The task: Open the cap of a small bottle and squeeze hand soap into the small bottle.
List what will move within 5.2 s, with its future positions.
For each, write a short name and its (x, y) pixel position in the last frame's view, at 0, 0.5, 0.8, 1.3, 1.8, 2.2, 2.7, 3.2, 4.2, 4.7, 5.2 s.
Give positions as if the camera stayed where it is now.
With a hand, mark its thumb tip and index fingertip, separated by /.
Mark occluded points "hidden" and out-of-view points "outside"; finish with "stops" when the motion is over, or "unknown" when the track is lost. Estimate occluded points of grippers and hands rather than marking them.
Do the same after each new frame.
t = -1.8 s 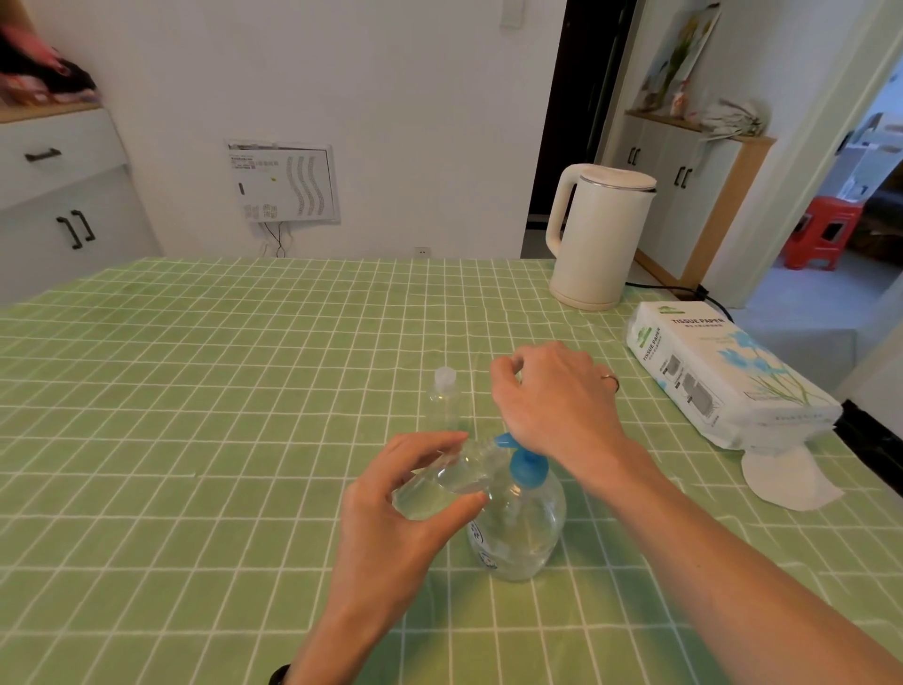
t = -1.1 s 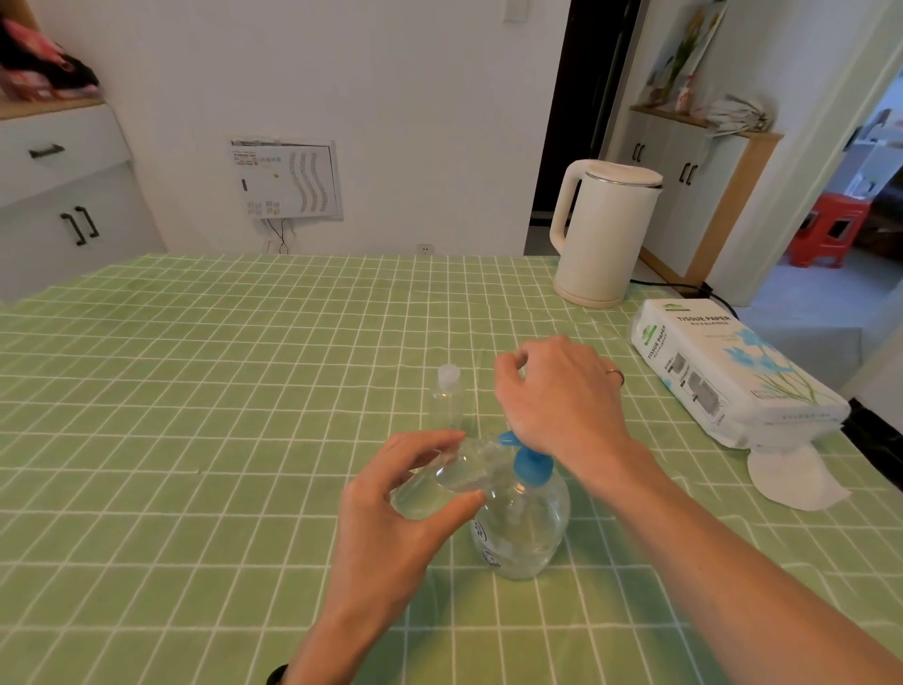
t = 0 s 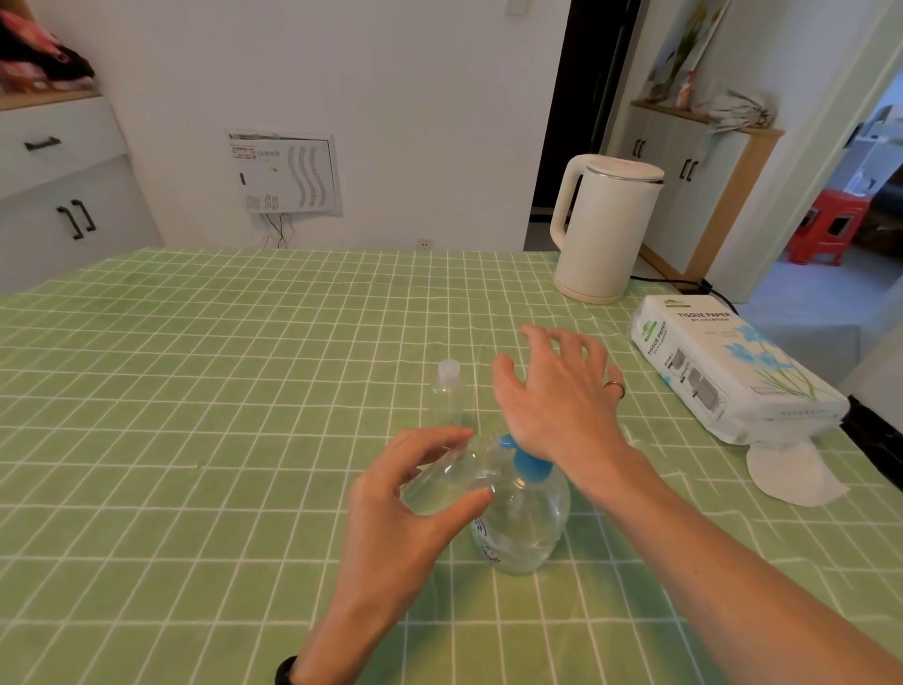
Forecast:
right hand: (500, 354)/(522, 331) (506, 369)/(513, 411) (506, 351)/(519, 400) (493, 376)/(476, 436) (496, 371)/(484, 421) (494, 370)/(485, 420) (492, 380)/(483, 428) (499, 370)/(493, 419) (494, 367)/(484, 416) (494, 376)/(485, 422) (494, 377)/(480, 421)

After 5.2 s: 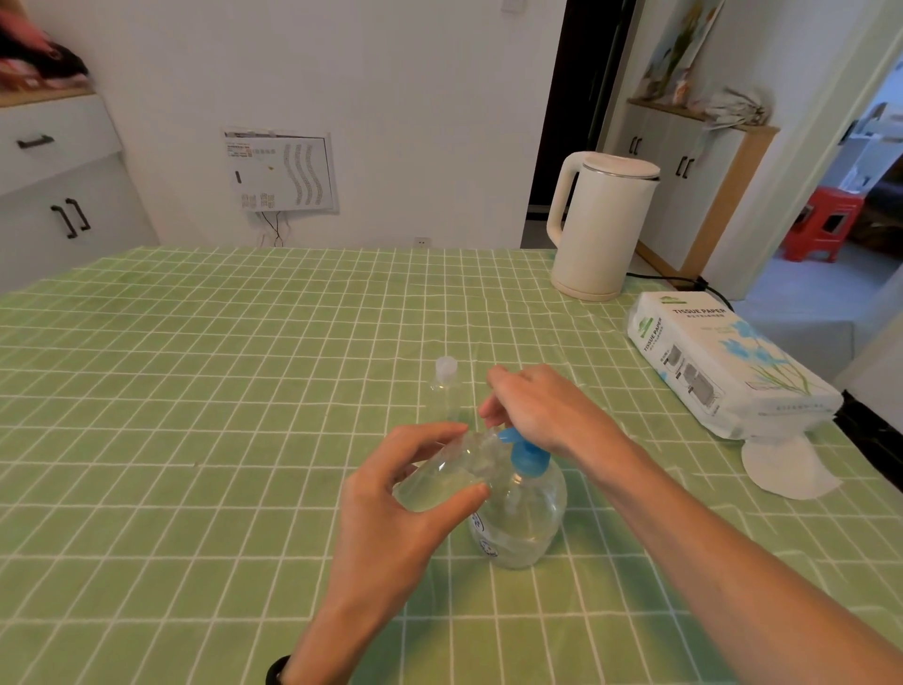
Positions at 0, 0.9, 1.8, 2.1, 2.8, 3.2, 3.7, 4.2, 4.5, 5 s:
right hand: (491, 373)/(477, 418) (493, 369)/(489, 414) (492, 356)/(491, 405) (492, 376)/(487, 419) (493, 374)/(492, 418) (491, 359)/(473, 408) (492, 365)/(477, 409) (492, 370)/(478, 412) (492, 360)/(490, 403) (493, 372)/(487, 412)

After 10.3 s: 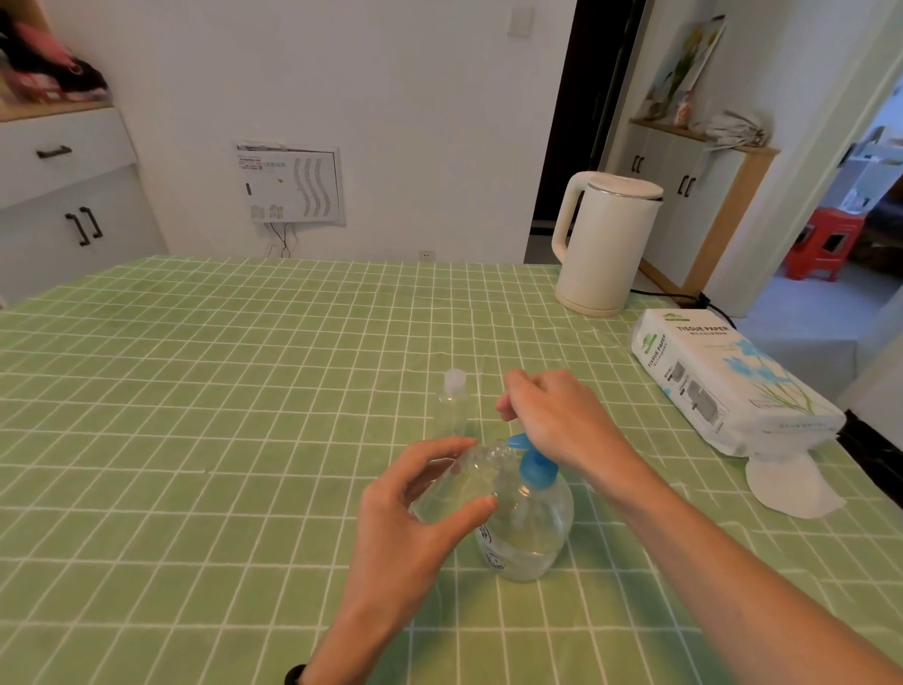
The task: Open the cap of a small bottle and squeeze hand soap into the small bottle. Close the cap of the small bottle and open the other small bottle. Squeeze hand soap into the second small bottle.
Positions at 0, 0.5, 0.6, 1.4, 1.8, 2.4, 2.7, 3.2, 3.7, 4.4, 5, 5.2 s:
small clear plastic bottle: (456, 483) (419, 476) (394, 464) (330, 447) stops
small clear plastic bottle: (453, 415) (453, 415) (453, 415) (436, 427) (385, 456) (432, 546) (440, 543) (430, 531) (417, 516) (446, 498) (457, 473) (456, 475)
small translucent white bottle cap: (454, 380) (454, 380) (454, 380) (448, 380) (408, 390) (441, 484) (451, 480) (596, 368) (619, 494) (613, 503) stops
left hand: (495, 504)/(476, 444) (445, 478)/(422, 427) (414, 472)/(394, 420) (342, 464)/(321, 406) (451, 487)/(398, 404) (468, 593)/(461, 509) (469, 590)/(467, 505) (462, 585)/(428, 511) (450, 558)/(417, 498) (471, 535)/(456, 481) (482, 502)/(461, 447) (483, 503)/(462, 445)
right hand: (514, 376)/(510, 412) (483, 358)/(502, 392) (466, 365)/(476, 371) (440, 402)/(450, 398) (377, 419)/(419, 413) (446, 493)/(419, 412) (452, 503)/(422, 421) (573, 362)/(565, 340) (607, 511)/(608, 491) (582, 359)/(576, 374) (515, 373)/(491, 415) (512, 396)/(493, 429)

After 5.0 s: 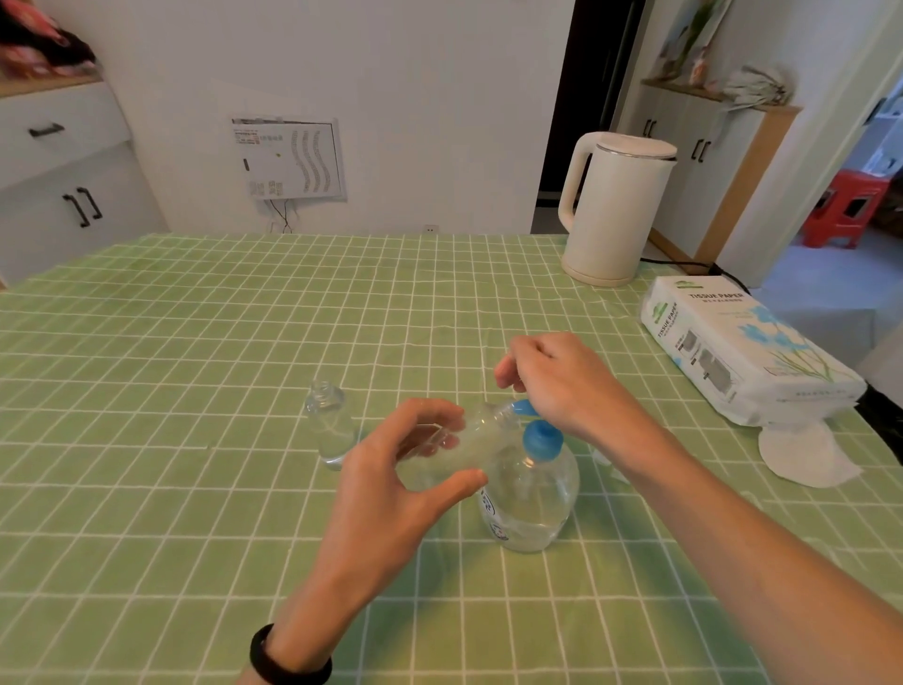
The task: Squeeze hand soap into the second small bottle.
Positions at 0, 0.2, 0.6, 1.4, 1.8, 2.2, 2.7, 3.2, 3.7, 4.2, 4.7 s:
right hand: (519, 342)/(494, 386) (516, 367)/(496, 401) (520, 357)/(520, 395) (519, 360)/(530, 400) (517, 375)/(516, 406) (517, 364)/(530, 398) (518, 337)/(516, 376) (522, 347)/(512, 378) (510, 366)/(509, 394) (512, 357)/(513, 391) (513, 353)/(529, 403)

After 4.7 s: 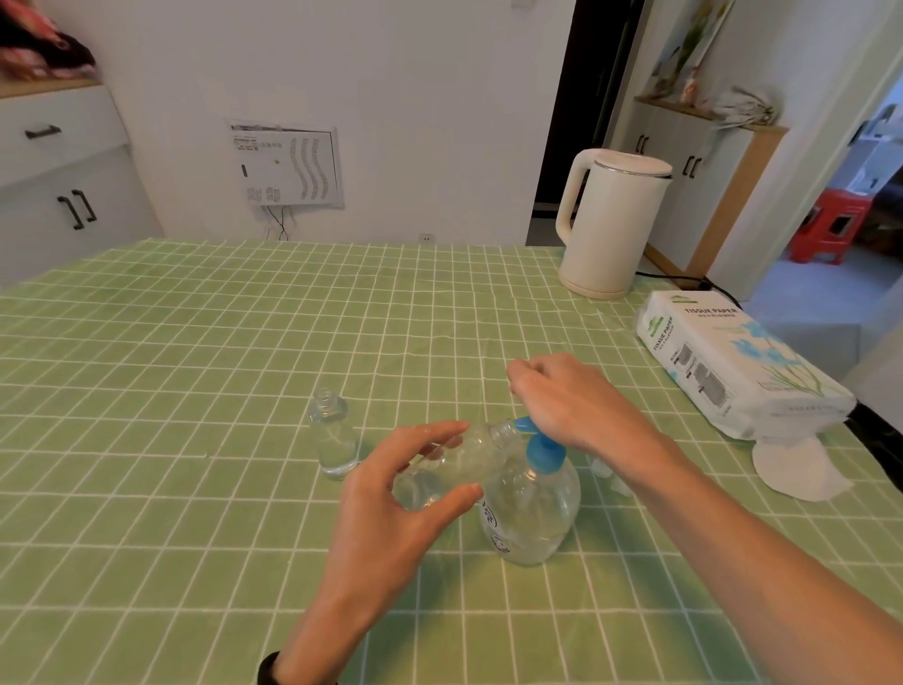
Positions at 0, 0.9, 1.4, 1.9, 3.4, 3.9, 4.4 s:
right hand: (516, 366)/(531, 415) (512, 380)/(521, 421) (515, 365)/(518, 406) (516, 357)/(538, 397) (514, 368)/(514, 401) (516, 358)/(536, 401) (516, 363)/(524, 414)

